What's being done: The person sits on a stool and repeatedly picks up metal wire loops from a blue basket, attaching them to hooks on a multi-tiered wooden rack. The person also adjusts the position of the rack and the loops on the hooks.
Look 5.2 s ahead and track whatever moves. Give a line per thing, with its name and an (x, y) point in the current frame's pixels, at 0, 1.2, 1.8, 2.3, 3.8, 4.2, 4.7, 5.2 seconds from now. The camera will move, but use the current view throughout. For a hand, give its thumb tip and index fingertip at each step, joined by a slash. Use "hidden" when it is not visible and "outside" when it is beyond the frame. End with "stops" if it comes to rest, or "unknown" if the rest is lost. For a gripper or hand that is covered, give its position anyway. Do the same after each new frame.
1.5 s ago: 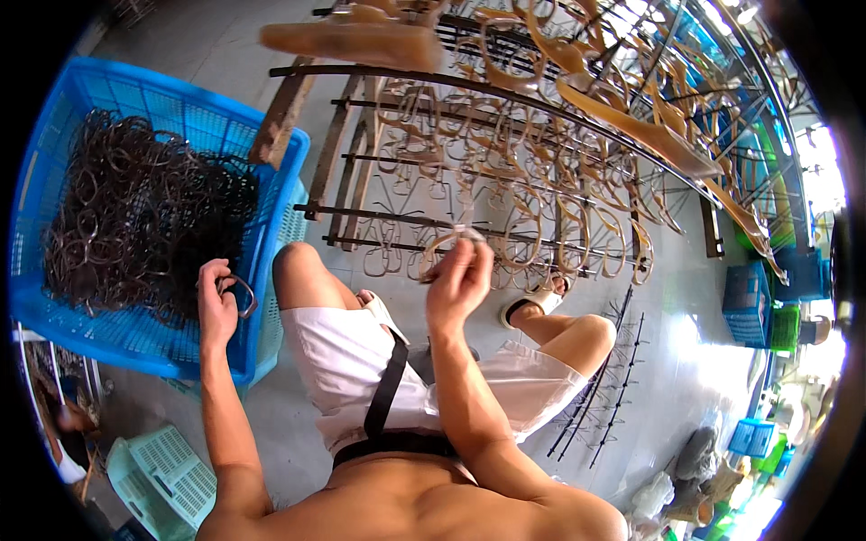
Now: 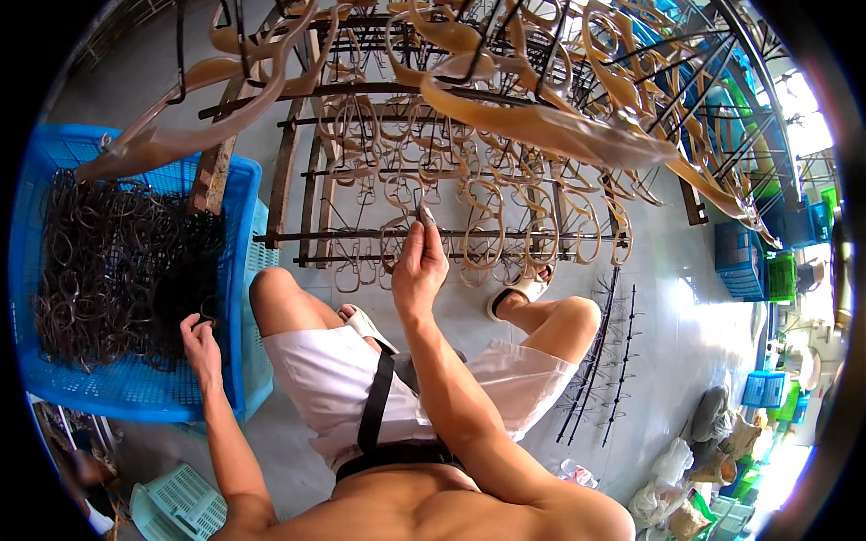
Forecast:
translucent brown eyeglass frame: (419, 210) (431, 203) (412, 206) (436, 217) (422, 208) (438, 217) (422, 225) (422, 225)
translucent brown eyeglass frame: (203, 326) (226, 291) (311, 294) (318, 293) (322, 293) (322, 292) (333, 283) (367, 219)
left hand: (200, 324)/(199, 316) (206, 309)/(210, 300) (282, 297)/(284, 297) (288, 298)/(290, 299) (290, 298)/(292, 301) (290, 300)/(292, 301) (310, 303)/(309, 299) (351, 235)/(341, 217)
right hand: (417, 223)/(409, 224) (427, 218)/(422, 224) (417, 220)/(412, 222) (431, 235)/(426, 235) (417, 224)/(411, 236) (437, 219)/(428, 232) (352, 319)/(363, 276) (382, 228)/(388, 221)

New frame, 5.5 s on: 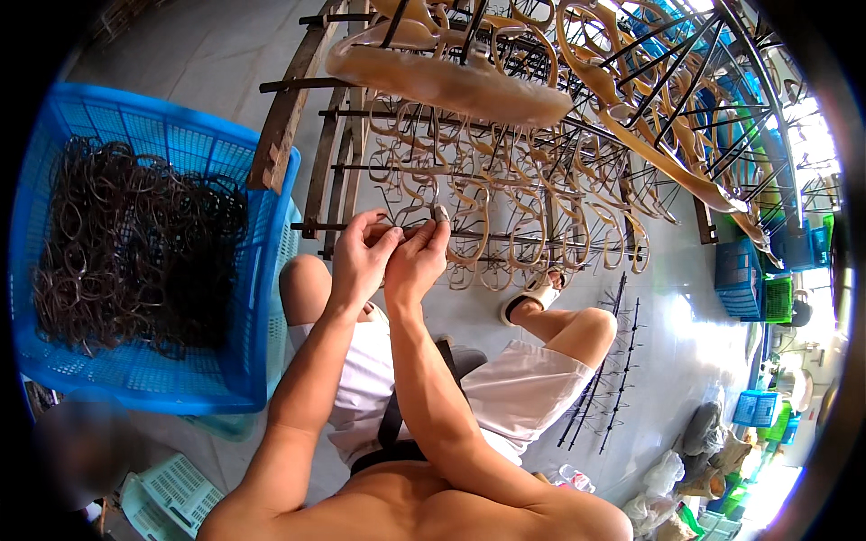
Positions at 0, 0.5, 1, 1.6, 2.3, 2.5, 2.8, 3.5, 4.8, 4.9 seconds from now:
translucent brown eyeglass frame: (413, 216) (411, 218) (411, 222) (392, 218) (403, 229) (409, 251) hidden hidden hidden hidden
left hand: (396, 230)/(386, 212) (394, 226)/(388, 217) (390, 225)/(388, 220) (370, 219)/(375, 226) (388, 225)/(388, 226) (401, 267)/(396, 260) (325, 278)/(318, 279) (227, 270)/(217, 260) (486, 368)/(493, 305) (491, 370)/(500, 310)
right hand: (428, 222)/(425, 223) (429, 223)/(418, 226) (425, 220)/(413, 223) (398, 230)/(401, 219) (413, 229)/(409, 225) (411, 260)/(406, 259) (405, 303)/(410, 299) (416, 321)/(420, 327) (539, 324)/(523, 332) (544, 330)/(528, 339)

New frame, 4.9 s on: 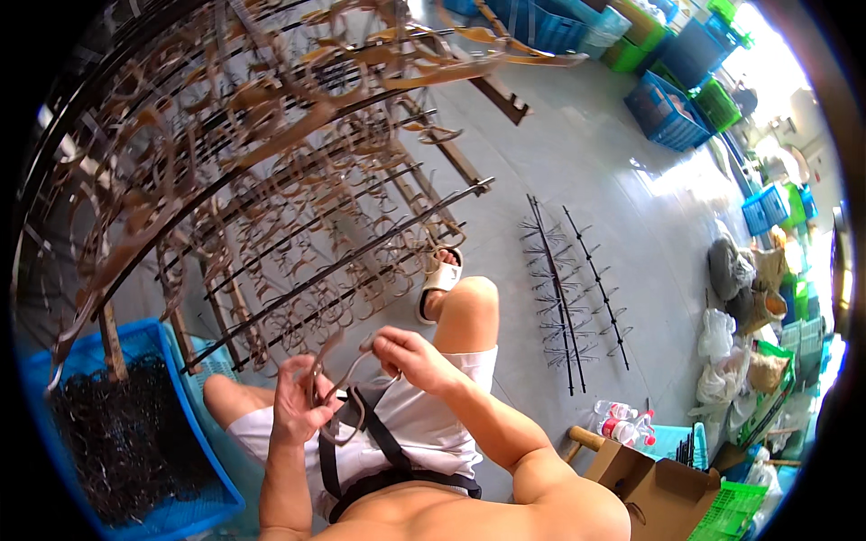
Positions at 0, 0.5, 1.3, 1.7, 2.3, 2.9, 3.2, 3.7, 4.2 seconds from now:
translucent brown eyeglass frame: (352, 385) (495, 248) (433, 194) (427, 196) (432, 194) (433, 202) stops
translucent brown eyeglass frame: (322, 365) (313, 350) (181, 338) (181, 335) (184, 339) (297, 342) (422, 248) (397, 216) (392, 214)
translucent brown eyeglass frame: hidden hidden (214, 387) (217, 377) (219, 380) (261, 412) (234, 382) (176, 397) (175, 394)
black metal rod with hooks: (341, 260) (341, 260) (342, 265) (345, 267) (345, 264) (325, 274) (325, 274) (339, 270) (342, 267)
left hand: (330, 414)/(306, 362) (321, 386)/(303, 368) (191, 360)/(180, 358) (193, 350)/(183, 344) (194, 353)/(186, 347) (309, 382)/(276, 349) (257, 394)/(240, 369) (191, 363)/(184, 359) (186, 361)/(185, 358)
right hand: (373, 348)/(370, 362) (498, 241)/(489, 243) (452, 191)/(441, 190) (440, 196)/(430, 194) (445, 194)/(437, 190) (332, 378)/(329, 348) (421, 256)/(413, 255) (413, 219)/(402, 222) (406, 222)/(397, 218)

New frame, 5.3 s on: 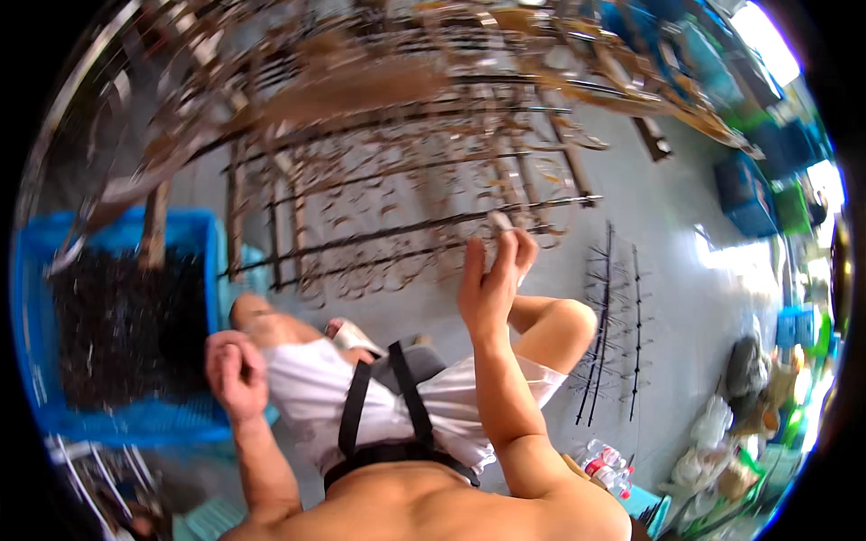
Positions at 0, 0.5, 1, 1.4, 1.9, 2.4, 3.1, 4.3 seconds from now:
translucent brown eyeglass frame: (241, 331) (361, 352) (457, 205) (454, 203) (448, 204) (462, 205) (456, 209) (452, 207)
left hand: (228, 342)/(240, 337) (302, 301)/(310, 290) (242, 259)/(246, 252) (242, 259)/(250, 253) stops
right hand: (468, 248)/(488, 234) (394, 340)/(404, 346) (479, 214)/(464, 220) (466, 214)/(453, 223) (459, 215)/(451, 227) (467, 211)/(461, 214) (467, 218)/(456, 221) (457, 219)/(449, 226)

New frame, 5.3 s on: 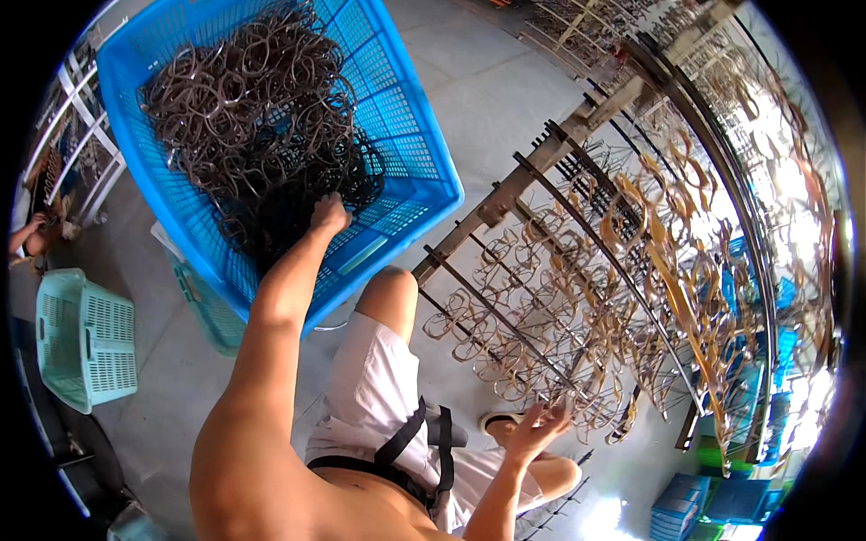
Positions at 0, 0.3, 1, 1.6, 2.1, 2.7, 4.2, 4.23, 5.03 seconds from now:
bunch of brown eyeglass frames: hidden hidden (353, 188) (324, 222) (311, 239) (331, 236) (324, 240) (324, 240) (355, 243)
left hand: (345, 210)/(337, 198) (385, 202)/(364, 197) (351, 171)/(344, 173) (303, 221)/(314, 221) (292, 249)/(295, 245) (341, 282)/(341, 271) (312, 217)/(316, 217) (313, 217)/(317, 216) (339, 222)/(345, 218)
right hand: (537, 408)/(564, 398) (485, 416)/(492, 412) (437, 362)/(442, 346) (342, 263)/(368, 235) (380, 227)/(380, 222) (341, 254)/(338, 244) (572, 363)/(558, 363) (572, 364)/(558, 363) (553, 353)/(548, 352)

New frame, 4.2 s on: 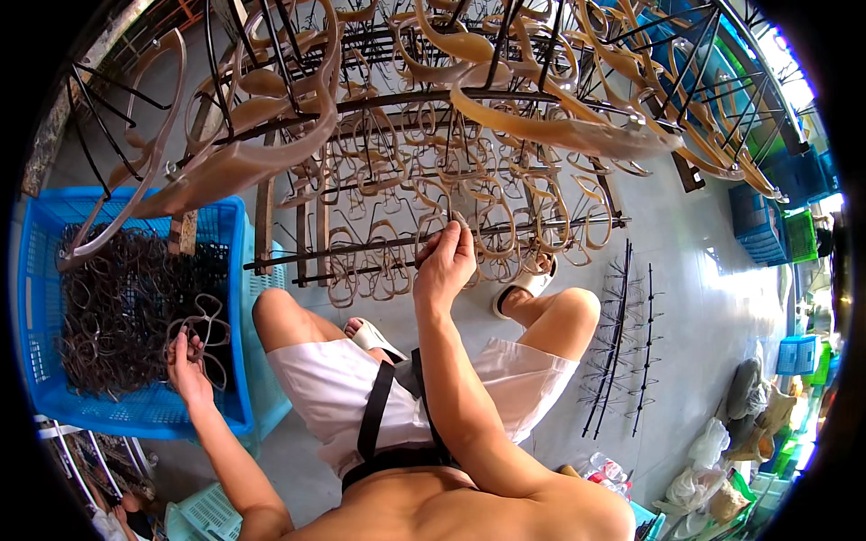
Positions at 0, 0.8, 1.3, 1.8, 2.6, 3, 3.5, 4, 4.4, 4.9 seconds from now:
bunch of brown eyeglass frames: (200, 338) (204, 325) (211, 350) (259, 359) (287, 342) (258, 370) (227, 366) (213, 372) (217, 382) (253, 344)
translucent brown eyeglass frame: (440, 219) (424, 218) hidden hidden (426, 230) (426, 230) (426, 230) (426, 230) hidden hidden
translucent brown eyeglass frame: hidden hidden hidden (299, 322) (382, 230) (374, 238) (355, 234) (370, 236) (355, 242) (330, 252)
translucent brown eyeglass frame: hidden hidden hidden hidden hidden hidden hidden hidden (267, 383) (323, 303)
left hand: (178, 336)/(182, 331) (179, 328)/(184, 319) (199, 353)/(210, 343) (237, 357)/(248, 354) (275, 354)/(279, 346) (274, 367)/(268, 364) (244, 352)/(240, 346) (220, 373)/(220, 364) (232, 378)/(228, 379) (255, 338)/(265, 352)
right hand: (457, 223)/(441, 237) (428, 232)/(426, 234) (424, 253)/(441, 238) (329, 299)/(339, 276) (395, 232)/(392, 242) (391, 232)/(377, 242) (363, 241)/(362, 253) (379, 233)/(378, 240) (299, 365)/(279, 367) (322, 285)/(318, 293)

